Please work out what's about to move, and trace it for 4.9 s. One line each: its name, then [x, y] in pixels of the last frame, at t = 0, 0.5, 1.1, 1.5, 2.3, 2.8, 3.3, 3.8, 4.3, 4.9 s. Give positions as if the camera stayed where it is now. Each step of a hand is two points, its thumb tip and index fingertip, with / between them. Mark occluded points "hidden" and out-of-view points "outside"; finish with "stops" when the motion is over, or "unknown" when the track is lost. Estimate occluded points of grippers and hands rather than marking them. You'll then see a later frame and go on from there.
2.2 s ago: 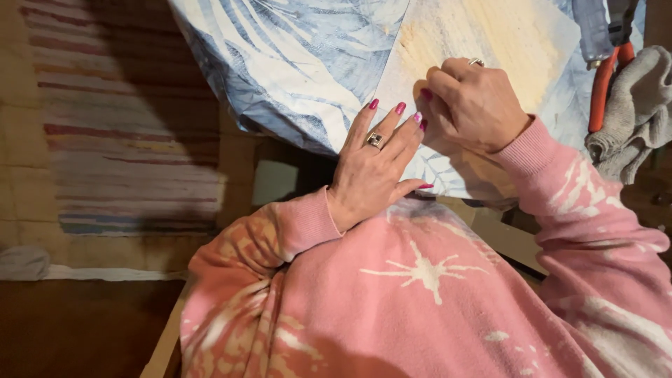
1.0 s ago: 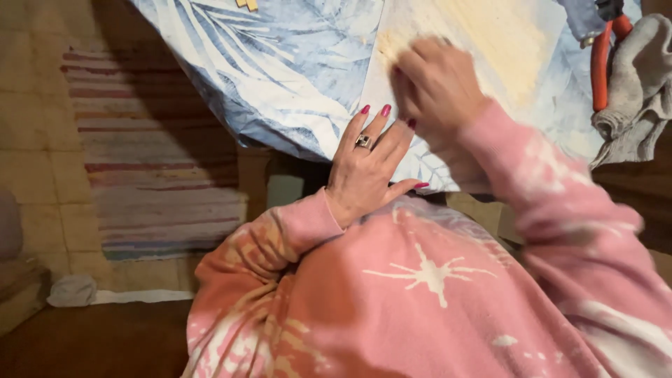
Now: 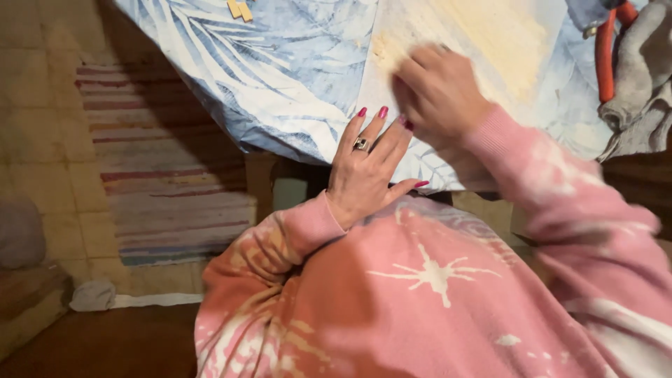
small yellow tile: hidden hidden [457, 140] [453, 138] [444, 140] outside outside outside hidden hidden
left hand: [419, 182]/[406, 128] [417, 169]/[412, 118] [438, 154]/[456, 123] [434, 154]/[448, 121] [428, 145]/[442, 108] [387, 94]/[401, 52] [387, 83]/[398, 41] [389, 91]/[399, 51] [386, 90]/[398, 52] [378, 90]/[384, 47]
right hand: [402, 86]/[414, 88] [445, 124]/[445, 127] [457, 136]/[448, 141] [458, 137]/[445, 142] [456, 137]/[448, 127] outside outside outside outside outside

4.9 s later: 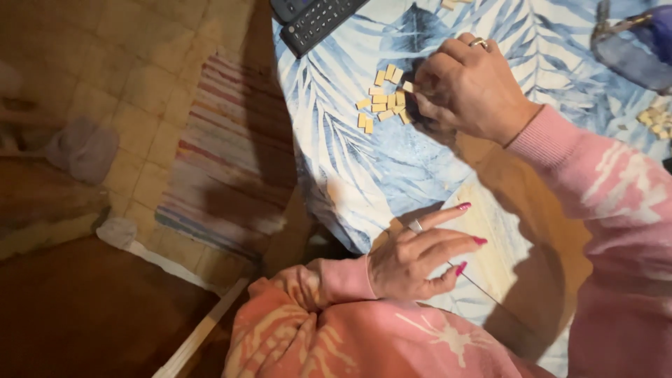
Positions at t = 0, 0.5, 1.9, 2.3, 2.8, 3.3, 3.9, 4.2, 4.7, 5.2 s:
small yellow tile: [408, 87] [495, 201] [494, 321] [495, 309] [500, 322] [494, 324] [493, 314] [500, 333] [499, 329] [503, 334]
left hand: [452, 268]/[475, 245] [472, 244]/[480, 210] [493, 307]/[496, 295] [483, 293]/[490, 287] [488, 328]/[509, 298] [494, 310]/[471, 302] [473, 298]/[475, 287] [498, 341]/[520, 301] [493, 311]/[506, 299] [494, 321]/[515, 305]
right hand: [422, 101]/[429, 80] [513, 196]/[494, 195] [476, 298]/[480, 292] [479, 295]/[477, 289] [496, 297]/[487, 288] [495, 300]/[487, 294] [501, 305]/[489, 305] [500, 308]/[489, 305] [503, 313]/[490, 306] [507, 313]/[493, 307]

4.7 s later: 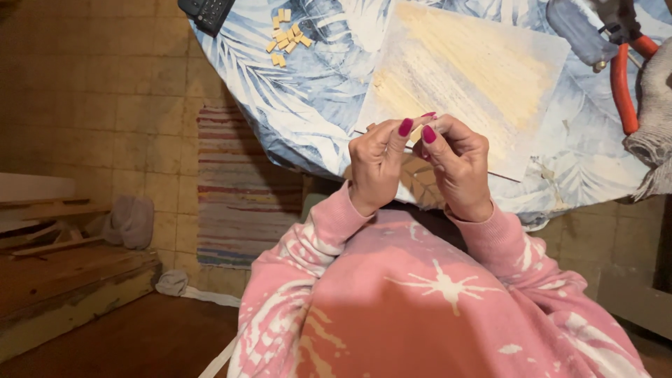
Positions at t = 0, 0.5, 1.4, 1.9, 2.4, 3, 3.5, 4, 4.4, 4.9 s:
small yellow tile: [416, 133] [419, 134] [427, 147] [428, 145] [457, 149] hidden hidden hidden hidden hidden
left hand: [409, 125]/[423, 118] [411, 131]/[427, 115] [418, 164]/[431, 129] [413, 163]/[424, 128] [439, 201]/[441, 149] [439, 219]/[442, 156] [440, 222]/[445, 157] [444, 223]/[445, 158] [445, 225]/[445, 156] [443, 228]/[444, 159]
right hand: [429, 133]/[421, 137] [432, 132]/[424, 137] [437, 144]/[435, 152] [435, 151]/[426, 157] [468, 151]/[471, 143] [433, 127]/[440, 120] [415, 109]/[422, 106] [403, 100]/[412, 100] [469, 156]/[476, 157] [482, 160]/[492, 161]

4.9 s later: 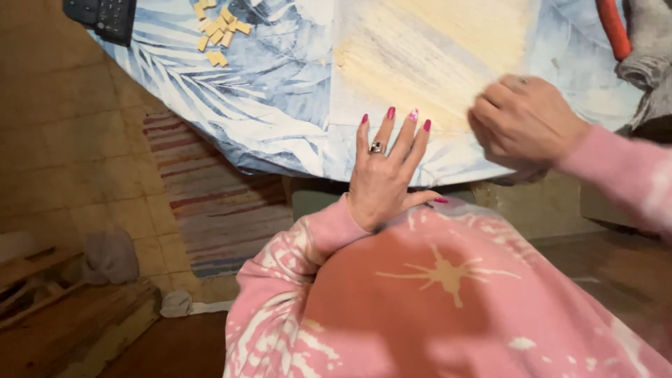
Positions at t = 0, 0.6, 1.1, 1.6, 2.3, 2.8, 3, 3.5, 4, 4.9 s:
small yellow tile: hidden hidden [442, 123] [439, 120] [435, 133] [435, 134] hidden hidden hidden hidden
left hand: [437, 198]/[425, 125] [436, 199]/[423, 126] [432, 147]/[445, 97] [426, 148]/[449, 103] [430, 147]/[430, 117] [425, 146]/[429, 114] [430, 163]/[419, 111] [429, 188]/[409, 118] [427, 193]/[408, 117] [422, 195]/[407, 120]
right hand: [466, 115]/[477, 115] [481, 130]/[488, 126] [449, 130]/[457, 134] [447, 113]/[445, 111] [440, 114]/[443, 119] [443, 131]/[444, 130] [458, 124]/[459, 117] [356, 63]/[362, 57] [386, 71]/[393, 70] [417, 100]/[422, 95]

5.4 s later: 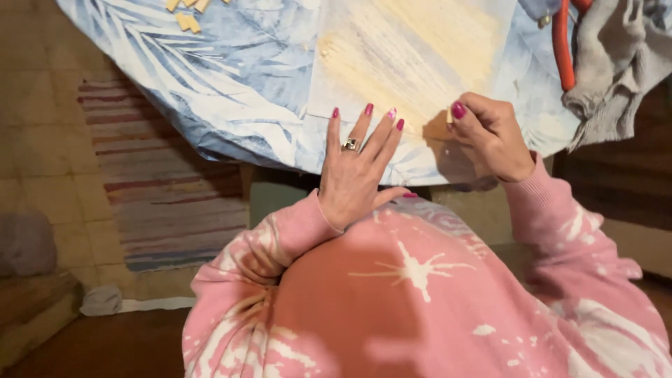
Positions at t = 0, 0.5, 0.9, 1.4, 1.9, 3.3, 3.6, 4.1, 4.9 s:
small yellow tile: [449, 117] [434, 127] hidden hidden hidden [409, 139] [408, 140] [410, 144] hidden
left hand: [404, 197]/[399, 125] [407, 189]/[390, 120] [402, 195]/[391, 123] [404, 198]/[391, 125] [401, 197]/[389, 125] [400, 158]/[413, 118] [401, 159]/[413, 121] [404, 161]/[410, 126] [396, 189]/[379, 131]
right hand: [458, 112]/[459, 130] [446, 129]/[446, 123] [343, 66]/[354, 64] [384, 87]/[391, 87] [432, 111]/[437, 111] [417, 134]/[416, 139] [416, 138]/[414, 143] [417, 137]/[409, 144] [376, 97]/[372, 87]

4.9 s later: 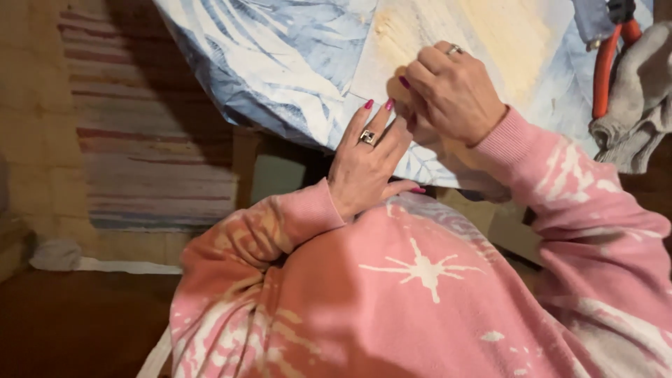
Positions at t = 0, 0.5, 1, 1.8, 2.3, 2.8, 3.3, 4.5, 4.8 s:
left hand: [411, 186]/[406, 125] [407, 189]/[411, 130] [408, 187]/[407, 132] [407, 194]/[413, 124] [426, 172]/[420, 107] [391, 149]/[375, 85] [391, 163]/[366, 83] [391, 165]/[365, 82] [402, 164]/[386, 88]
right hand: [412, 88]/[410, 78] [399, 88]/[400, 82] [374, 76]/[387, 77] [442, 120]/[444, 119] [447, 121]/[441, 130] [428, 115]/[431, 108] [399, 99]/[408, 103] [411, 113]/[415, 107] [436, 130]/[432, 125]

